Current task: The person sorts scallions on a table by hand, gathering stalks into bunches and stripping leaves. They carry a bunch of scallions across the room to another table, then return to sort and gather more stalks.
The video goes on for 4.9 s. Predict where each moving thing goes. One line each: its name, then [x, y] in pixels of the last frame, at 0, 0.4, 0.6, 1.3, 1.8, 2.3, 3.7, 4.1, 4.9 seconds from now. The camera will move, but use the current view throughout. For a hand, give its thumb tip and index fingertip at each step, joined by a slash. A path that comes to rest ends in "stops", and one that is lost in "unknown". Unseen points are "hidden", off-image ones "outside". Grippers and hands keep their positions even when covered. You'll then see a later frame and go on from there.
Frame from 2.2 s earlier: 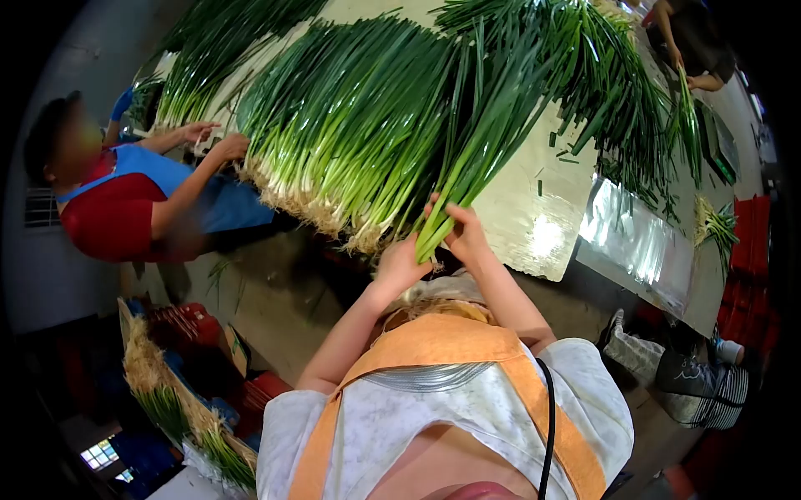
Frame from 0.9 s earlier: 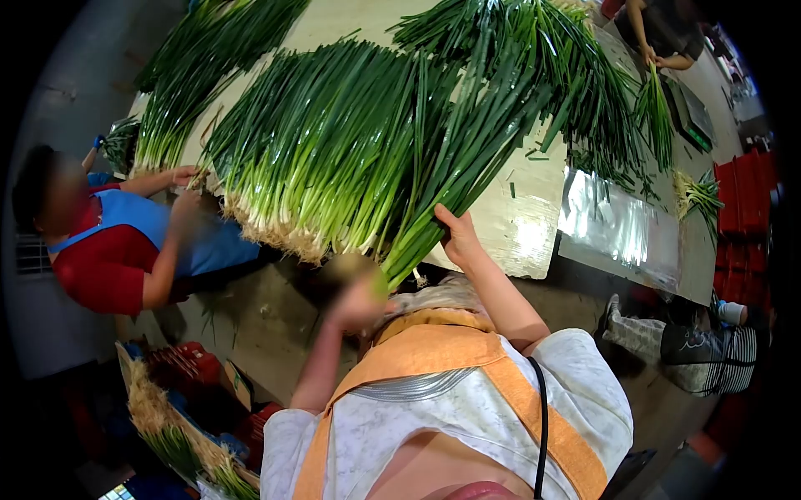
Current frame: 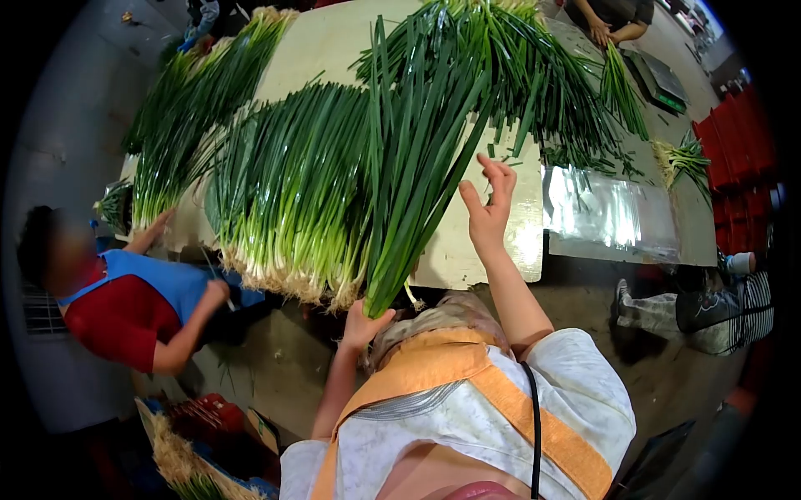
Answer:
large scallion bunch: [413, 200] [417, 202] [419, 205] [410, 184] [492, 195] [497, 202] [427, 204] [440, 205] [452, 195]
left hand: [392, 312]/[383, 303] [395, 315]/[388, 305] [395, 318]/[390, 306] [395, 291]/[378, 274] [423, 279]/[389, 231] [361, 260]/[350, 251] [401, 277]/[396, 277] [412, 284]/[409, 284] [313, 256]/[313, 251]
right hand: [461, 183]/[481, 158] [477, 175]/[474, 179] [481, 176]/[476, 179] [479, 201]/[465, 201] [427, 247]/[440, 222] [462, 235]/[465, 231] [410, 238]/[407, 237] [426, 231]/[422, 227] [433, 227]/[433, 217]

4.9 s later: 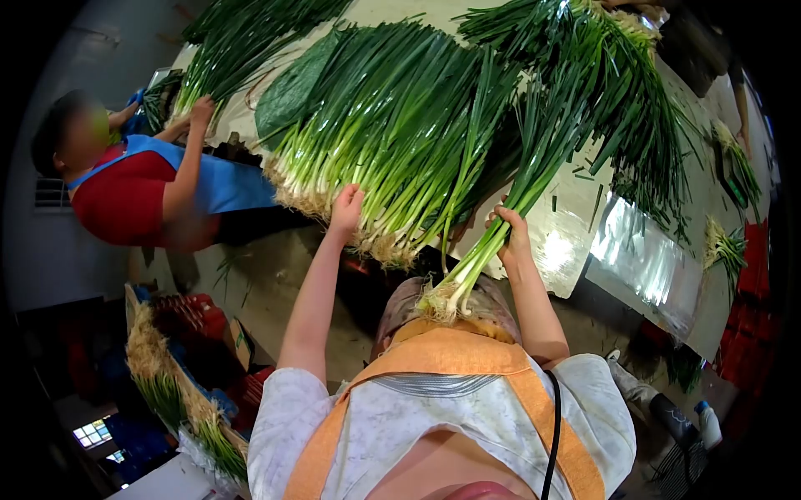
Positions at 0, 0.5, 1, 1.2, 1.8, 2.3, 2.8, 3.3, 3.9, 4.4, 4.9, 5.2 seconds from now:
large scallion bunch: [528, 185] [491, 178] [492, 179] [489, 181] [494, 187] [488, 186] [489, 187] [529, 180] [516, 166] [530, 177] [546, 170] [548, 171]
long scallion leaf: hidden hidden hidden hidden hidden hidden hidden [329, 175] [295, 209] stops
left hand: [362, 192]/[363, 187] [419, 235]/[420, 220] [437, 266]/[434, 252] [452, 236]/[447, 224] [454, 217]/[448, 215] [456, 224]/[448, 219] [455, 224]/[447, 220] [364, 251]/[362, 247] [397, 250]/[399, 230] [412, 267]/[413, 259] [363, 293]/[363, 287] [379, 275]/[364, 246]
right hand: [500, 209]/[501, 198] [464, 205]/[460, 203] [471, 205]/[464, 203] [468, 209]/[458, 202] [465, 215]/[467, 210] [460, 215]/[462, 208] [462, 213]/[465, 206] [496, 196]/[499, 194] [486, 187]/[496, 177] [506, 188]/[513, 181] [528, 169]/[531, 168] [528, 178]/[530, 175]

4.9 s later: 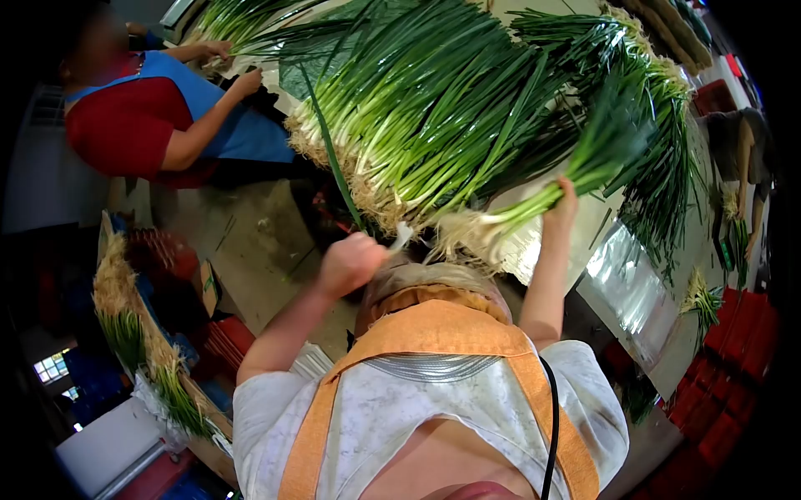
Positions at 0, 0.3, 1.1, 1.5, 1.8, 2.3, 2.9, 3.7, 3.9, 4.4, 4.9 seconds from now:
large scallion bunch: [573, 181] [574, 183] [536, 169] [529, 176] [538, 178] [541, 178] [555, 181] [515, 174] [516, 173] [520, 162] [465, 129]
left hand: [378, 260]/[380, 254] [393, 244]/[383, 211] [477, 248]/[474, 219] [396, 146]/[383, 134] [382, 161]/[383, 145] [374, 155]/[380, 133] [420, 168]/[423, 168] [474, 261]/[468, 206] [452, 256]/[462, 205] [436, 269]/[436, 223] [451, 273]/[423, 232]
right hand: [558, 176]/[559, 175] [555, 184]/[556, 182] [502, 193]/[502, 180] [495, 200]/[497, 191] [501, 205]/[507, 192] [507, 204]/[511, 198] [519, 204]/[523, 194] [479, 208]/[473, 200] [489, 205]/[474, 197] [478, 210]/[473, 190] [446, 246]/[428, 221]

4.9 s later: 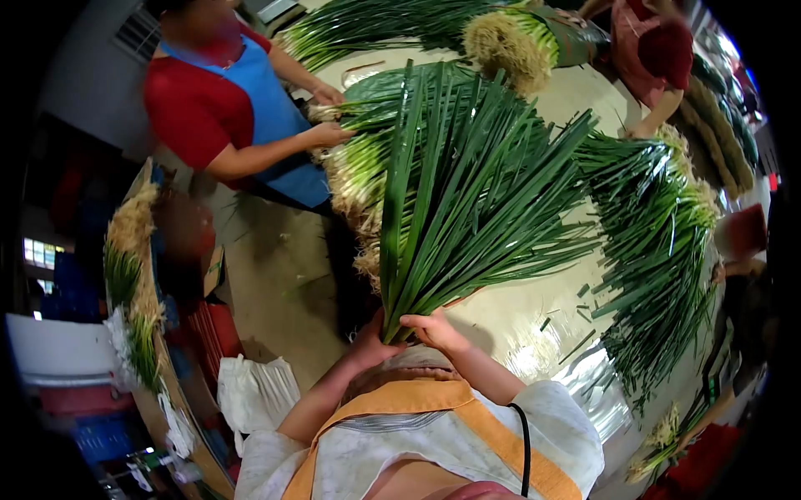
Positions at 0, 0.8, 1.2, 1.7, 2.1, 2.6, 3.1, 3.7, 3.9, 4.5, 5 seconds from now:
large scallion bunch: [457, 225] [291, 365] [279, 403] [268, 455] outside outside outside outside stops
left hand: [405, 345]/[393, 302] [299, 445]/[282, 431] [306, 467]/[292, 458] [313, 490]/[306, 488] outside outside outside outside outside [258, 439]/[255, 431] [267, 403]/[270, 396]
right hand: [402, 321]/[397, 295] [299, 408]/[305, 395] [231, 414]/[232, 400] [228, 361]/[234, 357] [240, 385]/[244, 382] unknown

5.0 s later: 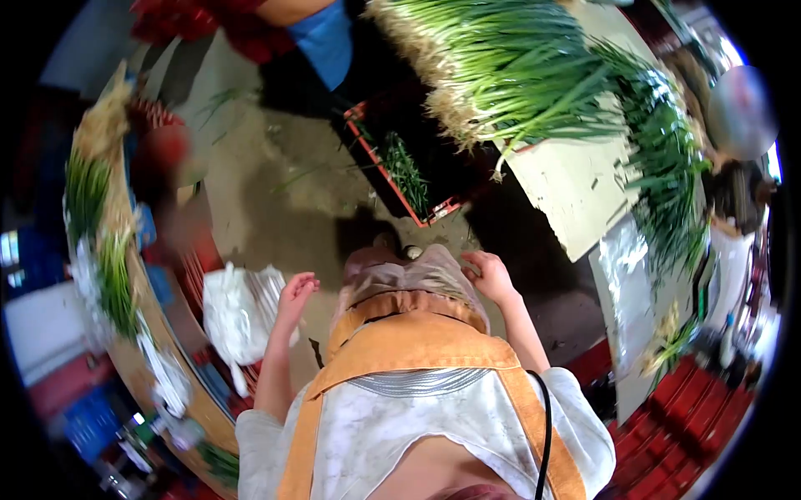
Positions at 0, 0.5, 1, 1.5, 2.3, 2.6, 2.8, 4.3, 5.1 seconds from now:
left hand: [311, 285]/[313, 276] [451, 133]/[453, 124] [483, 95]/[486, 76] [498, 113]/[520, 104] [499, 74]/[492, 61] [482, 63]/[480, 46] [481, 61]/[478, 48] [488, 65]/[484, 58] [549, 127]/[539, 122]
right hand: [466, 270]/[466, 259] [505, 235]/[506, 228] [573, 172]/[572, 168] [567, 154]/[565, 150] [555, 123]/[553, 117] [556, 135]/[553, 130] [553, 129]/[551, 124] [547, 129]/[544, 123] [552, 116]/[539, 114]

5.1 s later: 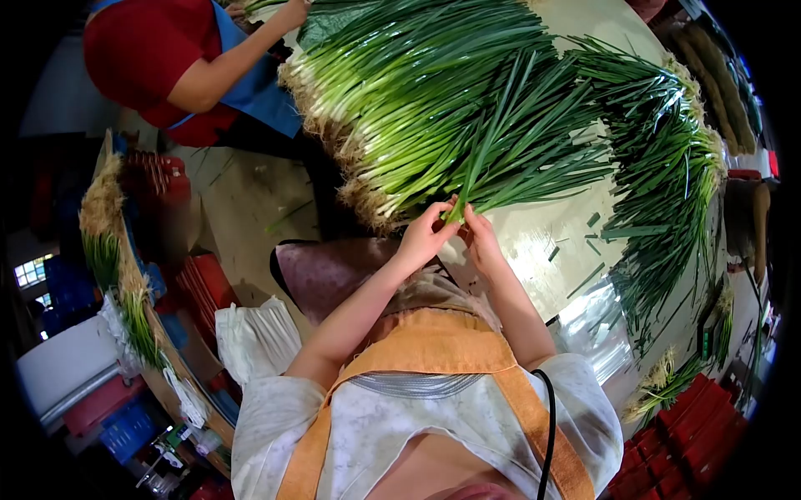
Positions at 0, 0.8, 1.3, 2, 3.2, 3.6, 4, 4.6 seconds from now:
small scallion bunch: [476, 169] [477, 177] [507, 184] [551, 185] [489, 208] [496, 207] [543, 208] [553, 197]
thin scallion leaf: hidden [415, 190] [372, 210] hidden hidden hidden hidden hidden
long scallion leaf: hidden hidden hidden hidden hidden [465, 161] [376, 143] hidden
left hand: [457, 226]/[451, 215] [407, 224]/[410, 224] [362, 246]/[359, 241] [406, 251]/[399, 229] [465, 221]/[457, 218] [462, 216]/[463, 217] [386, 189]/[393, 196] [434, 237]/[432, 212]
right hand: [466, 206]/[454, 200] [468, 200]/[463, 195] [502, 187]/[493, 181] [550, 195]/[539, 193] [449, 237]/[453, 232] [464, 227]/[466, 216] [523, 208]/[520, 208] [542, 198]/[536, 196]

